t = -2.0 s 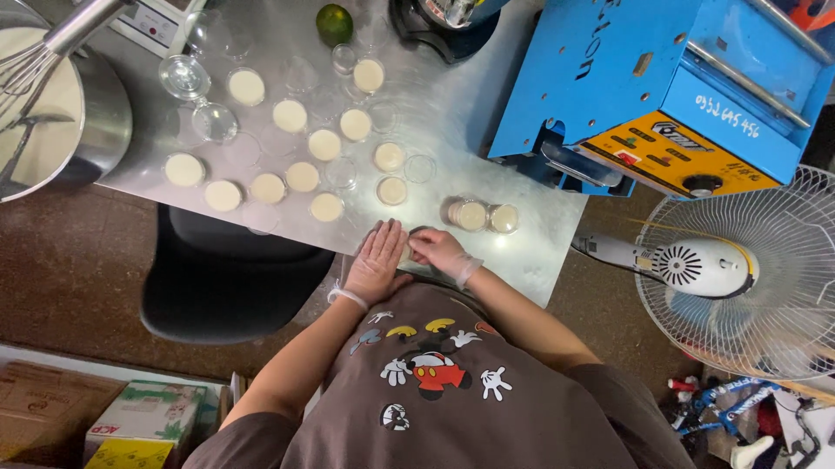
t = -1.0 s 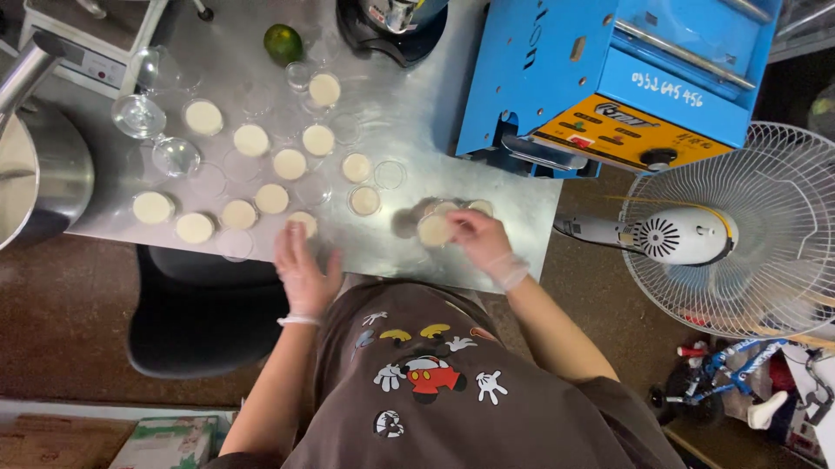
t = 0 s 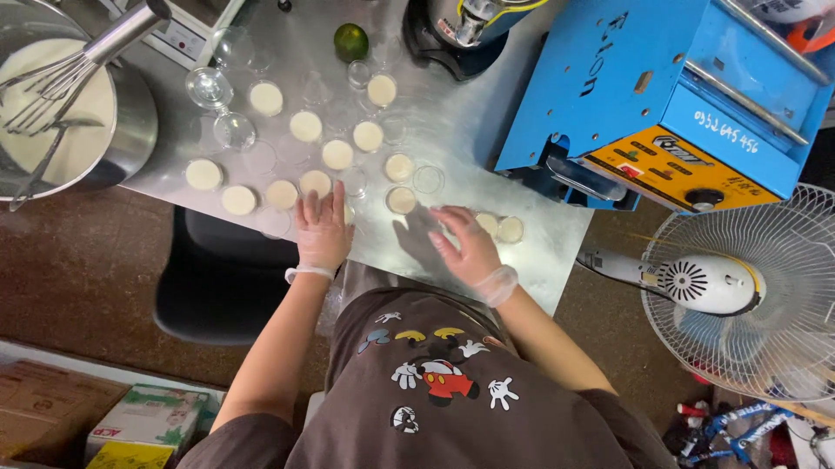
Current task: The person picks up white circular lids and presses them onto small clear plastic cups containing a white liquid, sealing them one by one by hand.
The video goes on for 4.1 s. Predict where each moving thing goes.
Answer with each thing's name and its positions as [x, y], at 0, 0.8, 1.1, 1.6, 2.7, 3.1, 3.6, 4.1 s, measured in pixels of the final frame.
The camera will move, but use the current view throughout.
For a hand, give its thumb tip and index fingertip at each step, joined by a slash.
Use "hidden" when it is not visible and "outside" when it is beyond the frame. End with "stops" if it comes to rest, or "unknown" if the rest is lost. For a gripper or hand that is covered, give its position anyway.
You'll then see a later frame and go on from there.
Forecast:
small clear cup of white liquid with hinged lid: [343, 214] [374, 263] [380, 243] [378, 248] [385, 247] [420, 248] [515, 228] [517, 234]
left hand: [354, 228]/[336, 183] [383, 277]/[370, 232] [388, 265]/[362, 221] [368, 246]/[368, 236] [377, 241]/[378, 234] [408, 250]/[405, 227] [425, 225]/[388, 174] [414, 216]/[386, 174]
right hand: [433, 233]/[433, 210] [400, 236]/[396, 227] [402, 243]/[396, 232] [401, 264]/[383, 249] [389, 256]/[393, 241] [437, 246]/[435, 238] [531, 223]/[531, 218] [550, 219]/[559, 202]

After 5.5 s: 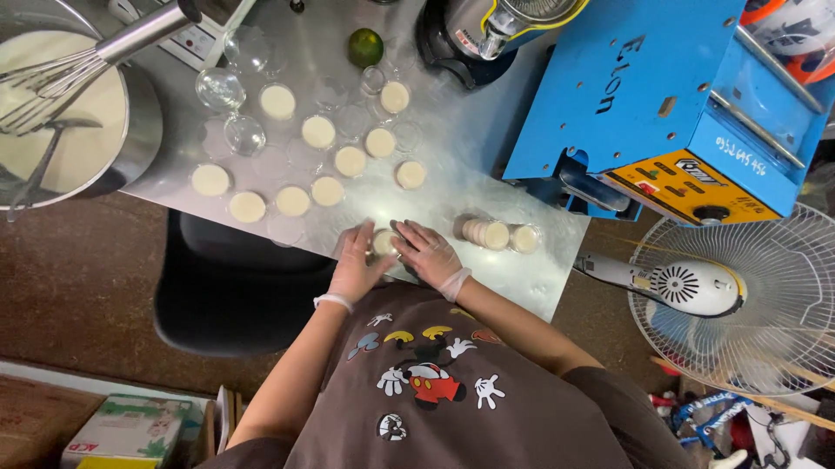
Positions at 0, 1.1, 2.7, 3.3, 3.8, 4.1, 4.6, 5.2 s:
small clear cup of white liquid with hinged lid: [384, 242] [386, 247] hidden hidden [551, 194] stops
left hand: [391, 259]/[368, 218] [380, 240]/[378, 229] unknown
right hand: [401, 258]/[393, 237] [391, 253]/[395, 241] [605, 266]/[595, 256] [575, 276]/[569, 266] [577, 256]/[563, 249] [505, 235]/[495, 226] [396, 195]/[389, 188] [398, 207]/[371, 196]

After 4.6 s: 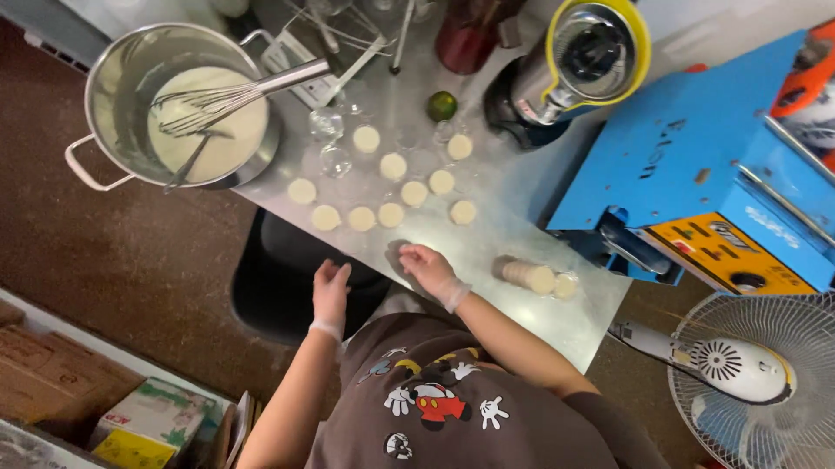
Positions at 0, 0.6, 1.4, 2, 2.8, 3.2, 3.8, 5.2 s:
small clear cup of white liquid with hinged lid: [326, 218] [326, 218] [403, 259] [408, 266] [405, 270] [403, 271] [406, 267] [563, 292]
left hand: [348, 269]/[328, 260] [375, 277]/[379, 282] [406, 281]/[383, 269] [396, 268]/[389, 260] [398, 268]/[399, 258] [397, 268]/[398, 258] [399, 265]/[401, 254] [358, 259]/[346, 239]
right hand: [402, 262]/[399, 254] [401, 273]/[379, 260] [418, 284]/[415, 276] [410, 265]/[412, 255] [413, 271]/[412, 265] [410, 270]/[410, 263] [407, 259]/[407, 254] [593, 293]/[602, 281]

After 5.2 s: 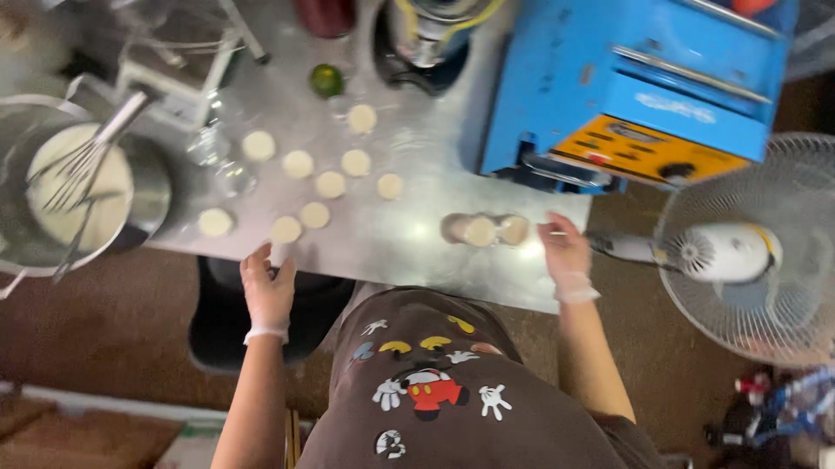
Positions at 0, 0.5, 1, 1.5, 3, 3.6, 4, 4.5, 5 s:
small clear cup of white liquid with hinged lid: [286, 229] [290, 227] [303, 275] [381, 269] [386, 257] [388, 255] [387, 254] [388, 262] [388, 263]
left hand: [290, 262]/[273, 246] [313, 235]/[252, 212] [316, 280]/[267, 251] [384, 286]/[372, 236] [379, 246]/[377, 244] [379, 246]/[378, 241] [380, 244]/[378, 241] [384, 250]/[383, 248] [387, 249]/[381, 250]
right hand: [539, 230]/[545, 215] [457, 236]/[456, 216] [410, 273]/[406, 259] [409, 226]/[406, 224] [394, 245]/[391, 245] [397, 249]/[395, 246] [396, 248]/[394, 245] [394, 252]/[393, 249] [398, 259]/[395, 256]

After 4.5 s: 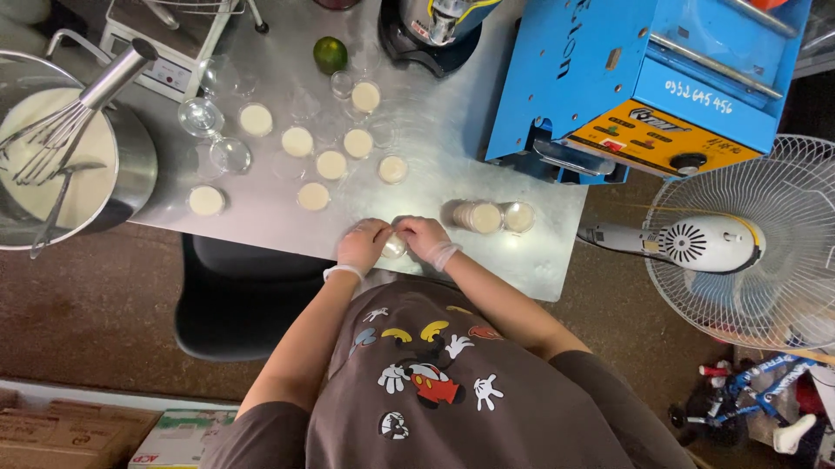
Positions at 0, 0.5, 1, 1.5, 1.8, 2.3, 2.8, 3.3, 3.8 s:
small clear cup of white liquid with hinged lid: [393, 244] [393, 245] [392, 245] [394, 242] [397, 244] [423, 246] [449, 251] stops
left hand: [389, 231]/[387, 229] [392, 231]/[385, 232] [392, 231]/[386, 227] [389, 231]/[385, 225] [389, 252]/[384, 238] [402, 252]/[398, 233] [280, 212]/[270, 205] [281, 193]/[274, 190] [298, 197]/[299, 193]
right hand: [399, 234]/[397, 230] [402, 241]/[399, 237] [401, 246]/[400, 236] [391, 257]/[399, 232] [403, 253]/[406, 237] [439, 246]/[438, 243] [461, 244]/[461, 238] [469, 243]/[469, 239] [464, 270]/[463, 266]

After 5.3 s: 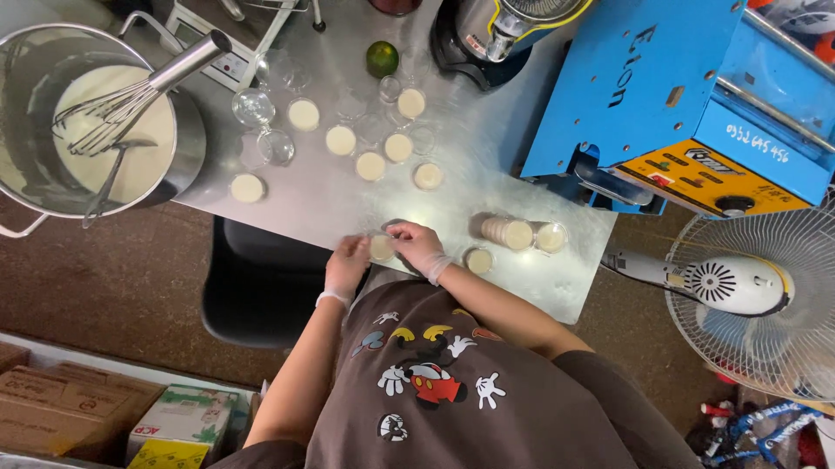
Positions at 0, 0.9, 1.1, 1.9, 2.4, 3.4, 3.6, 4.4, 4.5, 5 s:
small clear cup of white liquid with hinged lid: [381, 246] [388, 249] [386, 248] [387, 245] [405, 244] [487, 258] stops
small clear cup of white liquid with hinged lid: [247, 188] [247, 188] [247, 188] [247, 188] [247, 188] [274, 195] [276, 188] [395, 241] stops
left hand: [365, 243]/[365, 239] [377, 245]/[377, 239] [376, 244]/[376, 238] [384, 257]/[382, 238] [360, 240]/[351, 224] [304, 205]/[253, 183] [302, 195]/[258, 175] [403, 257]/[392, 223] [407, 256]/[400, 221] [399, 255]/[391, 217]
right hand: [388, 241]/[388, 232] [394, 240]/[392, 235] [394, 242]/[389, 231] [395, 245]/[390, 229] [415, 244]/[412, 232] [516, 262]/[522, 252] [517, 261]/[519, 250] [437, 217]/[431, 210] [438, 218]/[429, 211] [407, 254]/[399, 227]

